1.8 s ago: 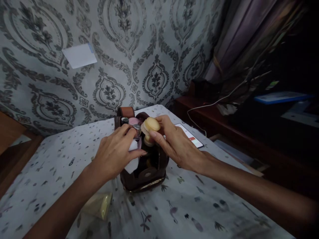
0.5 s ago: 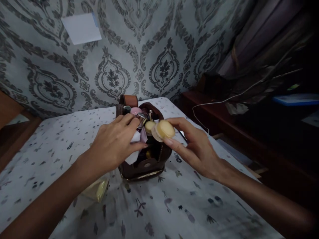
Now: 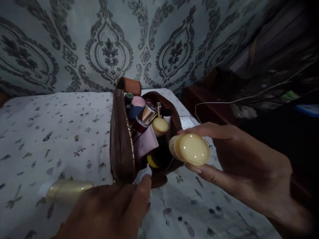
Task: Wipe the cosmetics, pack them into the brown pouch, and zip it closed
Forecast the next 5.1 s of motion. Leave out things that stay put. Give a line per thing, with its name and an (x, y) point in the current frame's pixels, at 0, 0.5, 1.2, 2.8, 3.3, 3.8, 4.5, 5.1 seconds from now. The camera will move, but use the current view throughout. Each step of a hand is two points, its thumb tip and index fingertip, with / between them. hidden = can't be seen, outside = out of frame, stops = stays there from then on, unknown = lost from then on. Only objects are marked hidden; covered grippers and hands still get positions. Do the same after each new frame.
small bottle with yellow cap: (190, 149) (171, 146) (163, 150) (162, 150) (165, 151) stops
pale yellow cosmetic tube: (67, 190) (67, 190) (67, 190) (67, 190) (67, 190) (83, 197) outside outside
white wipe: (143, 176) (137, 168) (140, 172) (133, 196) (92, 203) (59, 208) outside outside
left hand: (133, 203)/(151, 181) (133, 188)/(148, 168) (130, 200)/(153, 176) (118, 222)/(147, 202) unknown
right hand: (185, 159)/(187, 135) (167, 158)/(164, 137) (160, 156)/(163, 153) (173, 157)/(162, 158) (172, 184)/(157, 187) (174, 203)/(161, 204) outside unknown

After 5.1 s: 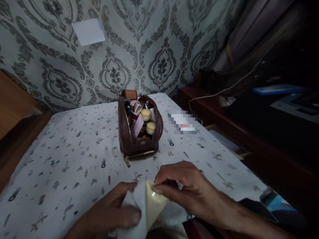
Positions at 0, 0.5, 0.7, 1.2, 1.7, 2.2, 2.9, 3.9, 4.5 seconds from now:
small bottle with yellow cap: (151, 127) (151, 127) (148, 129) (146, 130) (141, 138) (139, 141) (139, 142) (139, 142) hidden
pale yellow cosmetic tube: (154, 206) (149, 197) (146, 192) (140, 166) (143, 173) (143, 175) (137, 177) hidden (144, 131)
white wipe: (134, 212) (132, 204) (130, 198) (140, 170) (144, 176) (142, 180) (140, 181) (139, 160) (140, 155)
left hand: (140, 212)/(149, 193) (130, 224)/(138, 189) (131, 216)/(137, 180) (141, 175)/(145, 147) (142, 182)/(145, 155) (140, 188)/(147, 157) (140, 185)/(139, 155) (140, 160)/(143, 144) (137, 156)/(144, 141)
right hand: (151, 188)/(158, 197) (149, 125)/(151, 125) (150, 126)/(153, 130) (145, 131)/(148, 131) (138, 138)/(145, 141) (142, 139)/(147, 146) (147, 160)/(142, 160) unknown

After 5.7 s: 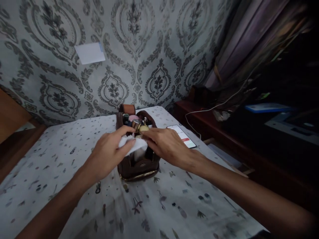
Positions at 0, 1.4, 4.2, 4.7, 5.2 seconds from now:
white wipe: (133, 143) (122, 112) (77, 150) stops
left hand: (134, 138)/(134, 131) (124, 109)/(126, 109) (137, 118)/(128, 110) (137, 118)/(130, 110) unknown
right hand: (144, 138)/(144, 140) (143, 130)/(148, 115) (134, 110)/(136, 109) (134, 110)/(135, 110) (135, 133)/(136, 118)

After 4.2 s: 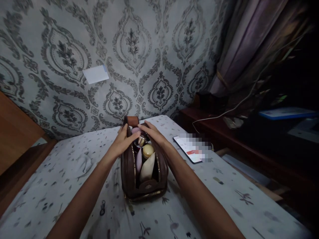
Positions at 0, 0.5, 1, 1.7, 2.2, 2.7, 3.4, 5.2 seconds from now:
right hand: (137, 124)/(139, 121) (137, 124)/(138, 123) (138, 148)/(139, 132) (141, 146)/(144, 128) (141, 146)/(143, 130) (138, 145)/(138, 132) (137, 143)/(136, 133) (131, 138)/(132, 130)

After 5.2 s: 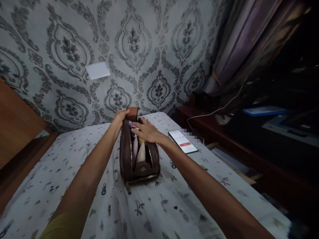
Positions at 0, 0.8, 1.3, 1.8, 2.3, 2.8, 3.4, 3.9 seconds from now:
left hand: (133, 109)/(129, 109) (129, 110)/(126, 109) (132, 113)/(129, 110) (135, 124)/(135, 118) (134, 136)/(139, 129) (130, 140)/(136, 129) (136, 150)/(132, 132) (138, 151)/(133, 134)
right hand: (131, 129)/(132, 123) (129, 127)/(131, 122) (130, 127)/(130, 125) (133, 124)/(130, 119) (140, 137)/(135, 129) (134, 151)/(136, 132) (143, 147)/(140, 133) (138, 133)/(138, 121)

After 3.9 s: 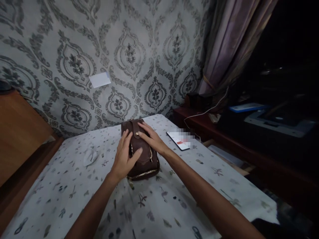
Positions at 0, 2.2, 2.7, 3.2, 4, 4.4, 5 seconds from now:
left hand: (138, 147)/(134, 133) (132, 115)/(130, 118) unknown
right hand: (138, 132)/(137, 122) (141, 138)/(140, 130) (141, 139)/(140, 130) (141, 139)/(140, 130) (139, 141)/(140, 131) (129, 153)/(134, 134) (137, 153)/(136, 135)

